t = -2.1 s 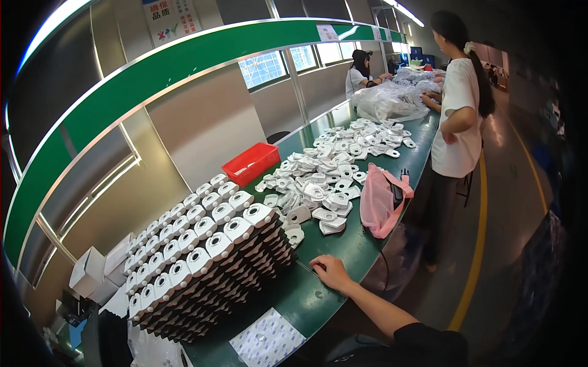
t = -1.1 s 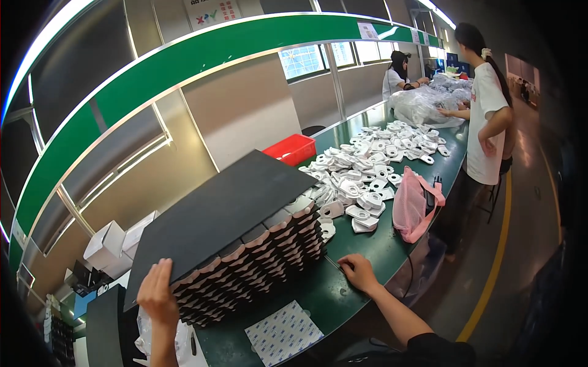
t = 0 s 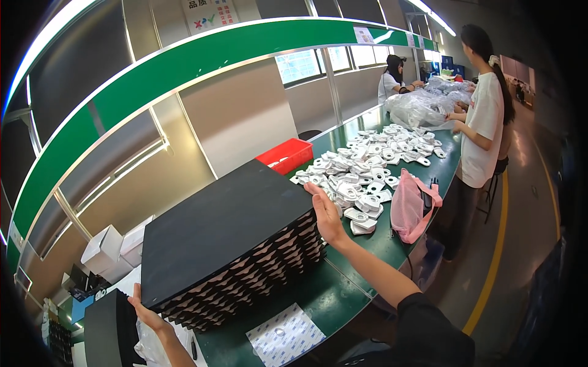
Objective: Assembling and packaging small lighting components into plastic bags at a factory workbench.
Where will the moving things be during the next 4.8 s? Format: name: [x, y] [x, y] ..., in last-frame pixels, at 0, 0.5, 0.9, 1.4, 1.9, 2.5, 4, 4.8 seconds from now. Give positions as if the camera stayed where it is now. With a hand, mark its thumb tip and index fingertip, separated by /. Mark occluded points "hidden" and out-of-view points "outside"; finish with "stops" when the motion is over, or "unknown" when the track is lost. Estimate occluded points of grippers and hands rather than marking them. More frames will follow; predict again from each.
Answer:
white plastic housing: hidden hidden hidden hidden hidden [335, 233] [319, 280] [321, 278]
left hand: [127, 299]/[137, 284] [127, 295]/[137, 282] [125, 310]/[121, 297] [197, 340]/[178, 331] [195, 337]/[178, 329] [187, 342]/[172, 333] [175, 336]/[166, 336] [182, 328]/[177, 331]
right hand: [318, 196]/[310, 185] [312, 196]/[306, 186] [327, 198]/[329, 184] [373, 182]/[388, 176] [352, 196]/[363, 196] [342, 244]/[345, 234] [325, 279]/[325, 276] [326, 276]/[327, 273]

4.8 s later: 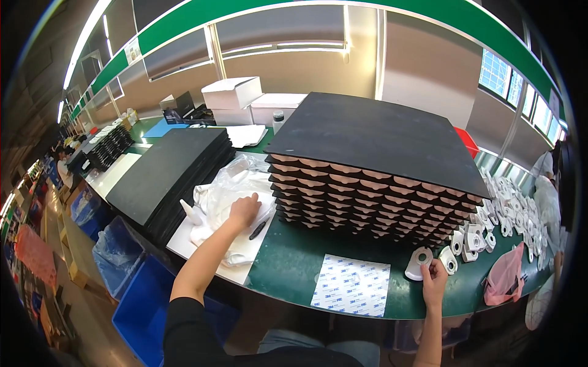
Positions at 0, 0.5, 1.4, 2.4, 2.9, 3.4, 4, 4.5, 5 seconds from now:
handful of small white caps: hidden [268, 249] [348, 252] [355, 253] [354, 254] [352, 256] [343, 253] [351, 254] [348, 250]
white plastic housing: [419, 263] [415, 263] [364, 275] [397, 258] [390, 259] [383, 254] [356, 129] [311, 118] [304, 116]
left hand: [261, 203]/[252, 201] [271, 232]/[283, 231] [362, 238]/[369, 235] [372, 262]/[372, 257] [367, 268]/[363, 262] [367, 272]/[356, 264] [356, 237]/[358, 239] [362, 238]/[369, 239] [357, 239]/[365, 236]
right hand: [424, 266]/[426, 264] [420, 270]/[422, 268] [371, 280]/[372, 275] [397, 262]/[394, 255] [390, 263]/[389, 256] [384, 260]/[380, 252] [371, 141]/[377, 125] [315, 107]/[322, 110] [502, 163]/[500, 155]

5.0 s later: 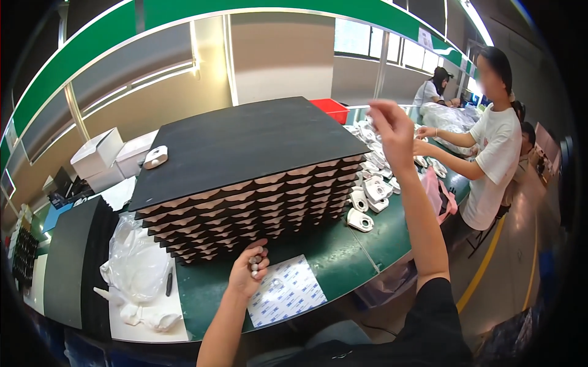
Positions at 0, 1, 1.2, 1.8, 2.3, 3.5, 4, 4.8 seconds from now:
white plastic housing: hidden [371, 210] [346, 253] [284, 274] [285, 277] [303, 252] [282, 245] [179, 149]
left hand: [257, 250]/[264, 243] [267, 254]/[268, 244] [266, 253]/[268, 248] [260, 249]/[262, 240] [259, 250]/[262, 241] [290, 272]/[284, 261] [286, 265]/[280, 254] [253, 250]/[256, 251]
right hand: [369, 115]/[365, 108] [376, 212]/[379, 211] [351, 256]/[355, 249] [294, 277]/[290, 270] [295, 279]/[294, 273] [305, 255]/[299, 251] [293, 244]/[290, 238] [194, 132]/[199, 134]

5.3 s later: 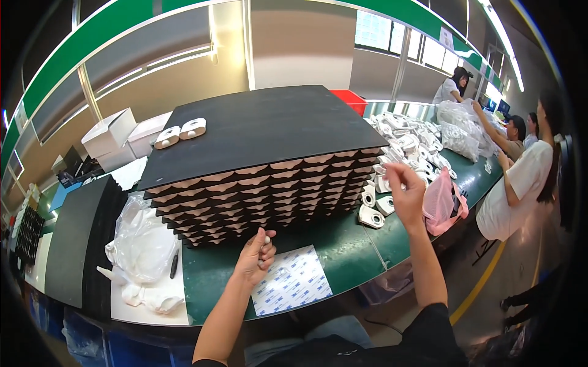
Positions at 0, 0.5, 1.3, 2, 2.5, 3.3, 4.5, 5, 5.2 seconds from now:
handful of small white caps: [265, 246] [276, 239] [265, 251] [265, 254] [271, 252] [278, 257] hidden [266, 255] [276, 242]
white plastic housing: [371, 217] [374, 224] [293, 262] [289, 272] [319, 240] [309, 246] [219, 121] stops
left hand: [262, 230]/[273, 236] [277, 244]/[277, 236] [272, 237]/[274, 231] [276, 239]/[279, 231] [292, 255]/[288, 242] [299, 272]/[297, 248] [267, 232]/[271, 239] [272, 238]/[276, 234] [278, 246]/[278, 237]
right hand: [389, 174]/[385, 169] [376, 231]/[382, 221] [303, 267]/[301, 261] [302, 271]/[299, 265] [320, 243]/[315, 240] [313, 250]/[308, 245] [302, 78]/[300, 74] [385, 215]/[387, 202] [391, 226]/[392, 226]

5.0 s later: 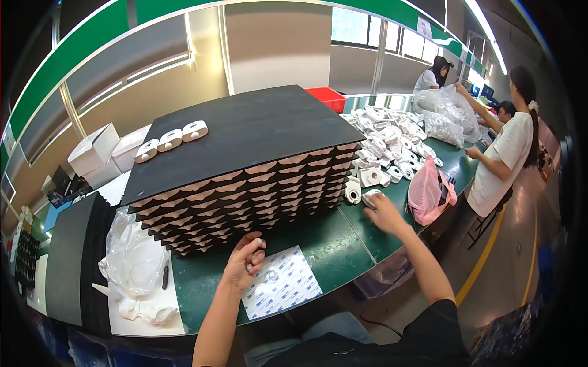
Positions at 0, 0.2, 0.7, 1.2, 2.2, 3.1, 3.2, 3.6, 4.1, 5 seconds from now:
handful of small white caps: [252, 259] [260, 245] [263, 241] [257, 240] [275, 250] hidden hidden hidden [249, 260] [248, 266]
white plastic housing: [371, 198] [370, 208] [363, 231] [278, 266] [305, 240] [290, 253] [283, 255] [252, 104] [232, 120] [221, 122]
left hand: [256, 241]/[259, 237] [263, 249]/[262, 240] [262, 243]/[265, 235] [257, 242]/[258, 234] [278, 254]/[276, 244] [285, 273]/[276, 248] [283, 268]/[275, 245] [248, 239]/[256, 236] [252, 245]/[254, 234] [250, 236]/[257, 240]
right hand: [369, 209]/[370, 195] [376, 219]/[377, 219] [369, 235]/[371, 227] [289, 269]/[286, 263] [306, 244]/[302, 239] [298, 257]/[293, 250] [297, 252]/[291, 246] [263, 107]/[266, 93] [234, 114]/[244, 114] [366, 187]/[355, 176]

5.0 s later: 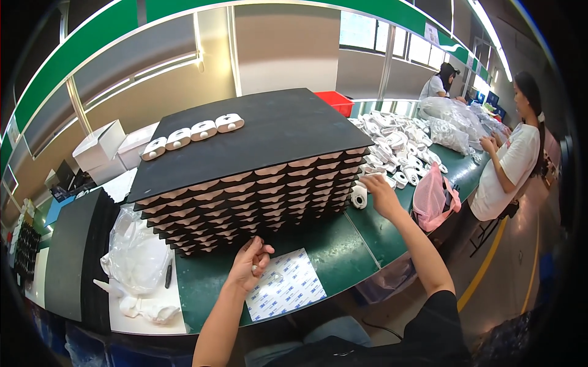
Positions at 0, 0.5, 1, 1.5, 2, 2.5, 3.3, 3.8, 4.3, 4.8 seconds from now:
handful of small white caps: [254, 268] [260, 266] [255, 263] [254, 264] [256, 261] [283, 252] hidden hidden [262, 249] [260, 242]
white plastic housing: [359, 196] [373, 209] [312, 256] [283, 269] [282, 276] [311, 245] [305, 249] [284, 190] [260, 117] [256, 120]
left hand: [257, 238]/[264, 242] [266, 243]/[272, 239] [256, 237]/[266, 241] [262, 243]/[262, 237] [265, 244]/[266, 233] [286, 258]/[281, 250] [294, 271]/[287, 260] [273, 248]/[273, 238] [254, 241]/[262, 236] [257, 240]/[263, 236]
right hand: [373, 192]/[363, 180] [384, 208]/[384, 205] [321, 261]/[320, 253] [295, 272]/[293, 266] [294, 275]/[292, 267] [313, 250]/[308, 244] [308, 254]/[302, 247] [299, 194]/[297, 179] [267, 108]/[270, 112] [375, 141]/[375, 137]

